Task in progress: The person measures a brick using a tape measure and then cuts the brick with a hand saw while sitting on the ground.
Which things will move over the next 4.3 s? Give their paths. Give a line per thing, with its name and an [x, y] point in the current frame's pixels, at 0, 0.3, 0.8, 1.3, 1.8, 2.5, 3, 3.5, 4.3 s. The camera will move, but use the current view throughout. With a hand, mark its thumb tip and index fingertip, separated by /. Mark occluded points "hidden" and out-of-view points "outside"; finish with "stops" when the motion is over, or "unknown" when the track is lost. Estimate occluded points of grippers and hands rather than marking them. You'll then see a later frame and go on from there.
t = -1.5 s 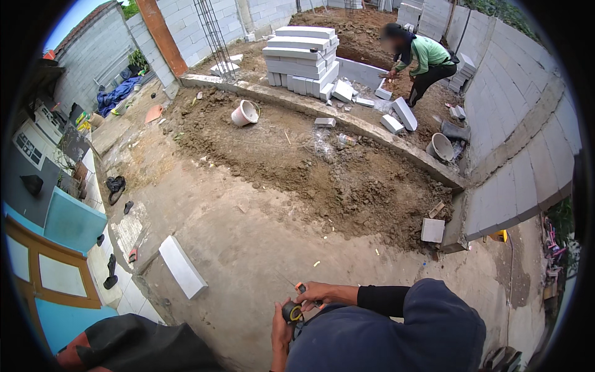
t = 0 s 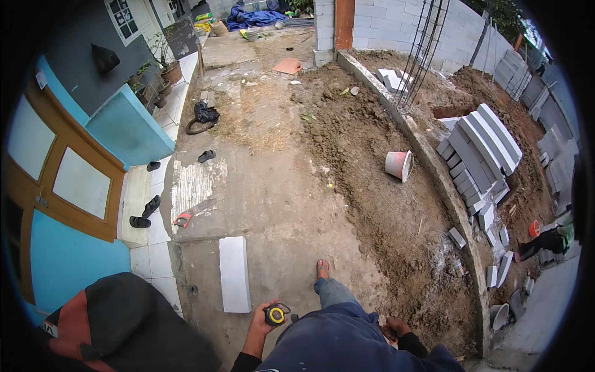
yellow and black tape measure: [275, 315] [249, 280] [232, 215] [248, 131] [254, 89] [243, 74] [241, 46] [250, 29] [271, 20]
hand saw with orange handle: hidden [369, 211] [343, 143] [322, 99] [307, 71] [284, 42] [273, 29] [260, 26] [279, 12]
left hand: [268, 303]/[278, 300] [239, 270]/[248, 270] [227, 205]/[230, 206] [245, 126]/[250, 127] [256, 83]/[254, 90] [244, 71]/[245, 73] [238, 45]/[241, 45] [254, 27]/[256, 28] [276, 17]/[277, 21]
right hand: [388, 320]/[386, 330] [376, 228]/[382, 238] [348, 206]/[348, 210] [320, 142]/[322, 146] [308, 77]/[308, 81] [297, 73]/[295, 75] [271, 31]/[275, 34] [257, 25]/[260, 28] [276, 11]/[278, 15]

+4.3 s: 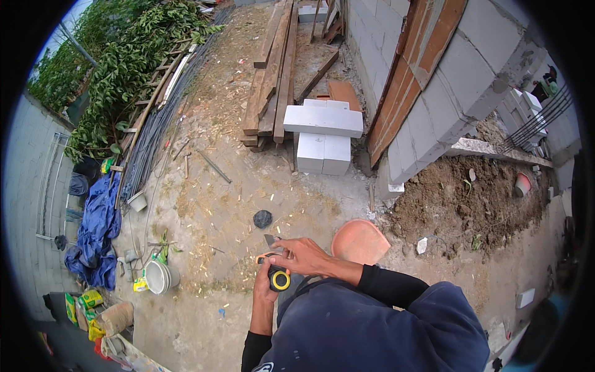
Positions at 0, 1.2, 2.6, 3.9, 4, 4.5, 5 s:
yellow and black tape measure: [280, 280] [290, 170] [236, 202] [275, 182] [277, 180] [287, 170] [291, 165]
hand saw with orange handle: [271, 246] [285, 134] [341, 225] [377, 220] [375, 218] [357, 182] [357, 182]
left hand: [264, 258]/[276, 254] [302, 157]/[300, 164] [252, 204]/[246, 207] [279, 174]/[280, 178] [281, 172]/[282, 176] [286, 158]/[289, 164] [289, 153]/[292, 158]
right hand: [273, 259]/[280, 250] [295, 142]/[298, 154] [327, 231]/[330, 230] [359, 210]/[363, 211] [359, 209]/[361, 210] [375, 165]/[377, 168] [336, 132]/[345, 136]

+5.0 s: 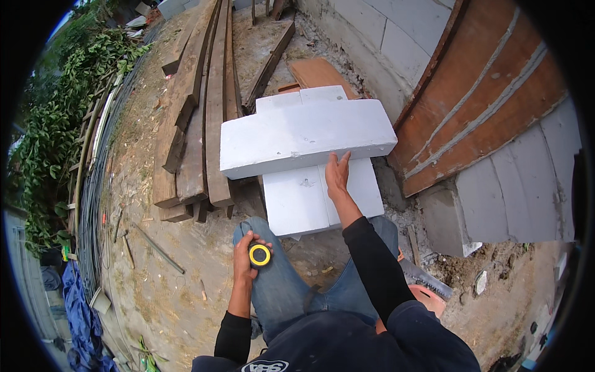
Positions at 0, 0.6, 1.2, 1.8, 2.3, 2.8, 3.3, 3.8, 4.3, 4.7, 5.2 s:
yellow and black tape measure: [259, 255] [252, 259] [252, 258] [254, 258] [256, 257] [231, 200] [234, 187] [235, 215] [238, 239] [241, 236] [240, 242]
long white brick: [309, 134] [309, 134] [309, 134] [309, 134] [309, 134] [300, 134] [307, 133] [314, 151] [327, 177] stops
right hand: [332, 153]/[348, 154] [380, 142]/[363, 151] [387, 144]/[392, 138] [378, 147]/[377, 140] [378, 147]/[378, 140] [397, 139]/[400, 140] [389, 138]/[387, 136] [398, 155]/[399, 153] [415, 193]/[416, 189] [414, 193]/[416, 188] [383, 218]/[398, 210]

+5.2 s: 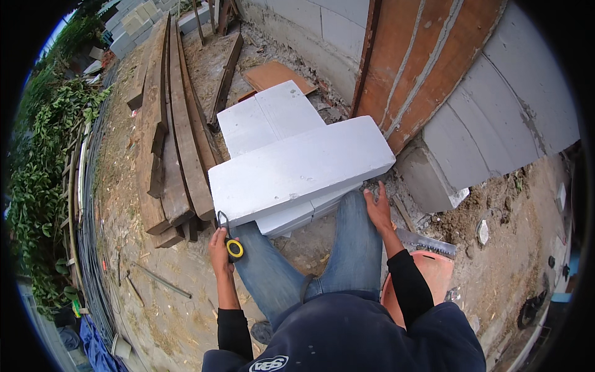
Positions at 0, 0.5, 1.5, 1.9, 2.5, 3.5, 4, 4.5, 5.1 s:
yellow and black tape measure: [234, 248] [244, 260] [250, 256] [263, 260] [269, 259] [275, 256] stops
left hand: [224, 229]/[224, 227] [231, 244]/[235, 245] [259, 255]/[253, 249] [273, 258]/[263, 250] [280, 259]/[269, 251] [285, 256]/[272, 248] stops
right hand: [366, 192]/[379, 182] [347, 218]/[363, 196] [352, 217]/[359, 198] [352, 217]/[361, 198] [352, 219]/[364, 198] stops

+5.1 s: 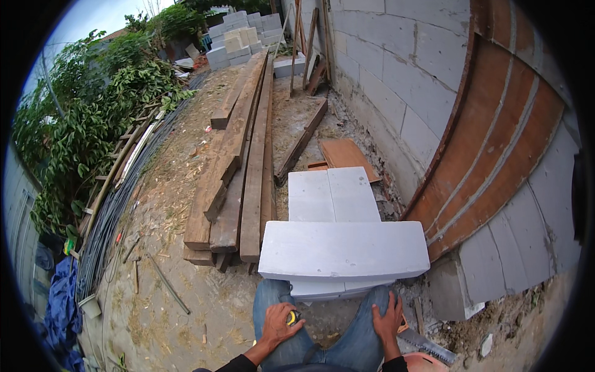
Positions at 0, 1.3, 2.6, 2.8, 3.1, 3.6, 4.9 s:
yellow and black tape measure: [292, 318] [271, 310] [301, 319] [333, 329] [322, 329] [249, 271] [239, 267]
left hand: [302, 321]/[295, 310] [280, 311]/[277, 304] [305, 309]/[306, 315] [347, 330]/[337, 324] [337, 336]/[327, 320] [255, 275]/[251, 271] [244, 269]/[240, 270]
right hand: [375, 308]/[393, 293] [425, 280]/[430, 273] [395, 309]/[401, 302] [350, 331]/[349, 324] [343, 334]/[343, 334] [429, 271]/[426, 271] [378, 309]/[380, 319]

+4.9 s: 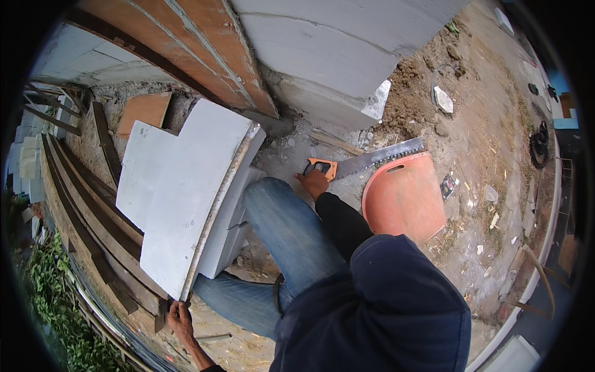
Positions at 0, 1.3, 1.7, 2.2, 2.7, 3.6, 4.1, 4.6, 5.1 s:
yellow and black tape measure: [178, 306] [185, 300] [187, 297] [187, 295] [189, 298] [190, 295] [187, 293] stops
hand saw with orange handle: [361, 163] [497, 175] [559, 277] [204, 199] [210, 222] [205, 235] [209, 234] [215, 223] [210, 228]
left hand: [180, 304]/[182, 305] [187, 294]/[186, 295] [188, 291]/[188, 293] [188, 290]/[187, 290] [189, 292]/[188, 292] [190, 290]/[190, 290] [187, 287]/[186, 288] stops
right hand: [295, 177]/[310, 180] [417, 215]/[423, 211] [465, 340]/[474, 307] [280, 302]/[296, 289] [269, 267]/[283, 268] [260, 286]/[281, 286] [268, 283]/[285, 282] [273, 270]/[291, 271] [264, 266]/[282, 266]

